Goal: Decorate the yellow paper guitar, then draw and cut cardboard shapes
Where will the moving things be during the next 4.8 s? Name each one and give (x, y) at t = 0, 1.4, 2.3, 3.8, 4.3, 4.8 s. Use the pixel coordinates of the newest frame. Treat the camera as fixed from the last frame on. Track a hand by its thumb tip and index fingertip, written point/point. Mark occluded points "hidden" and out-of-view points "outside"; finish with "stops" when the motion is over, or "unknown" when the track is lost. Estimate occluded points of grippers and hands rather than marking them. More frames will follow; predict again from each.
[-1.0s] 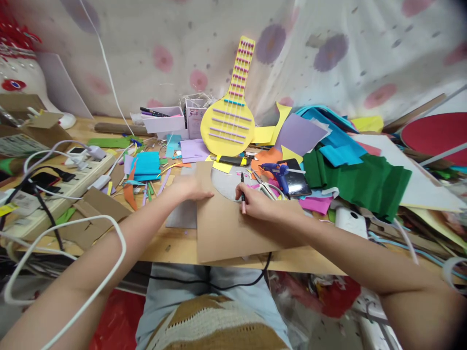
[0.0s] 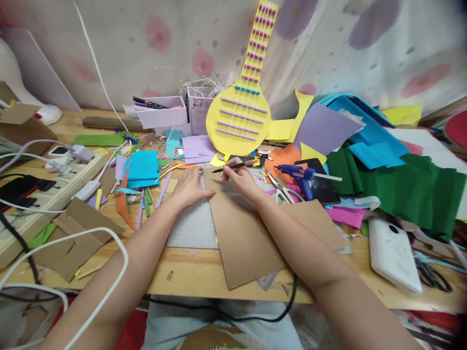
yellow paper guitar: (240, 109) (240, 109) (240, 109) (243, 108) (246, 103) (233, 129)
black pen with pink end: (233, 166) (232, 167) (232, 167) (267, 141) (273, 136) (281, 129)
left hand: (215, 192)/(204, 171) (209, 189)/(202, 171) (208, 189)/(202, 171) (219, 124)/(214, 124) (212, 117)/(208, 117) (189, 141)/(181, 152)
right hand: (223, 167)/(226, 169) (222, 166)/(221, 173) (219, 171)/(220, 174) (257, 146)/(269, 130) unknown

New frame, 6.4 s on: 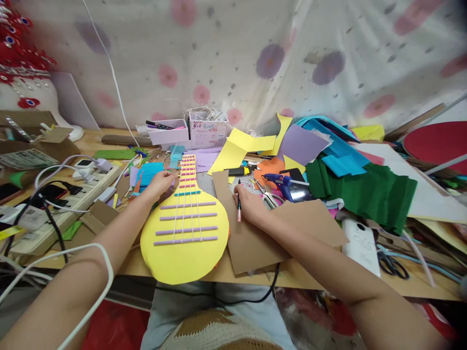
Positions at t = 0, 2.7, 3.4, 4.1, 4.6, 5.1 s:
brown cardboard sheet with curved cutout: (266, 236) (272, 167) (280, 199) (280, 216) (283, 224) (257, 233)
yellow paper guitar: (186, 219) (186, 218) (176, 217) (172, 208) (163, 202) (160, 199)
black pen with pink end: (239, 201) (220, 166) (234, 183) (241, 192) (248, 191) (244, 190)
left hand: (181, 175)/(173, 180) (204, 177)/(188, 170) (199, 178)/(186, 167) (193, 169)/(175, 156) (191, 166)/(179, 152) (225, 193)/(223, 188)
right hand: (236, 196)/(235, 196) (218, 167)/(217, 159) (235, 179)/(232, 175) (239, 188)/(242, 185) (248, 185)/(251, 183) (240, 185)/(239, 184)

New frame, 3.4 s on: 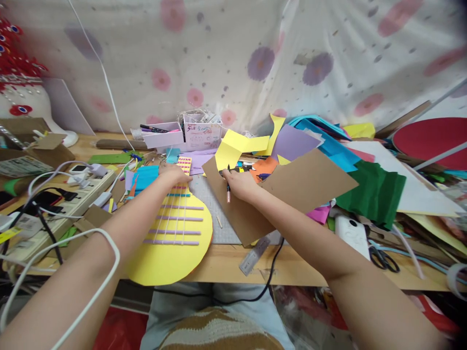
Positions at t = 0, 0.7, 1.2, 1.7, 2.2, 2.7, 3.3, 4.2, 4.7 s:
brown cardboard sheet with curved cutout: (274, 199) (274, 216) (278, 224) (252, 233) (248, 234) stops
yellow paper guitar: (173, 220) (169, 211) (159, 205) (156, 201) stops
black pen with pink end: (228, 185) (236, 193) (243, 192) (239, 191) (233, 170) (231, 171) (230, 172) (235, 170) (235, 171)
left hand: (194, 181)/(182, 170) (188, 171)/(170, 160) (186, 168)/(174, 155) (221, 194)/(219, 189) (217, 194)/(213, 185) (218, 192)/(217, 187) stops
right hand: (230, 181)/(227, 177) (234, 189)/(236, 186) (242, 186)/(245, 184) (234, 186)/(234, 186) (227, 169)/(227, 169) (224, 169)/(226, 171) (224, 172)/(224, 174) (228, 169)/(229, 171) (227, 170)/(229, 172)

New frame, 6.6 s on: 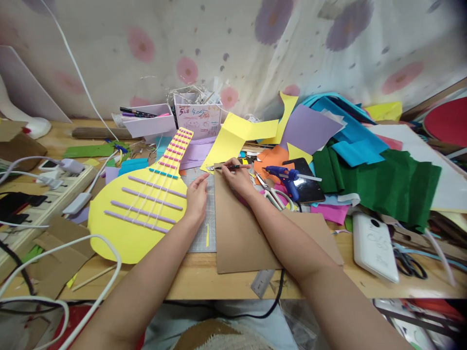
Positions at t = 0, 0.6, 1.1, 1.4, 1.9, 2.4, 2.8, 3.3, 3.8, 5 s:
black pen with pink end: (231, 167) (237, 164) (234, 166) (233, 165) (234, 156) (231, 153) (232, 154) (230, 155) (235, 152) (239, 152)
left hand: (208, 181)/(209, 174) (208, 181)/(209, 175) (208, 181)/(209, 175) (211, 183)/(213, 177) (219, 195)/(220, 182) stops
right hand: (223, 167)/(224, 169) (227, 163)/(228, 166) (226, 164)/(227, 167) (226, 163)/(227, 166) (226, 157)/(227, 161) (221, 157)/(222, 159) (222, 158)/(223, 160) (222, 158)/(222, 161) (225, 157)/(225, 160) (229, 156)/(230, 160)

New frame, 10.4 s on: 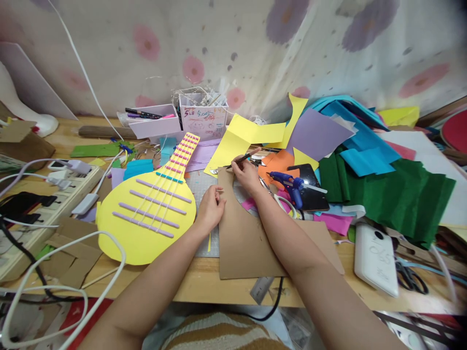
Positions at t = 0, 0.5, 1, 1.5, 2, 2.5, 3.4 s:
black pen with pink end: (242, 159) (233, 163) (235, 163) (236, 162) (237, 162) (236, 163) (241, 161)

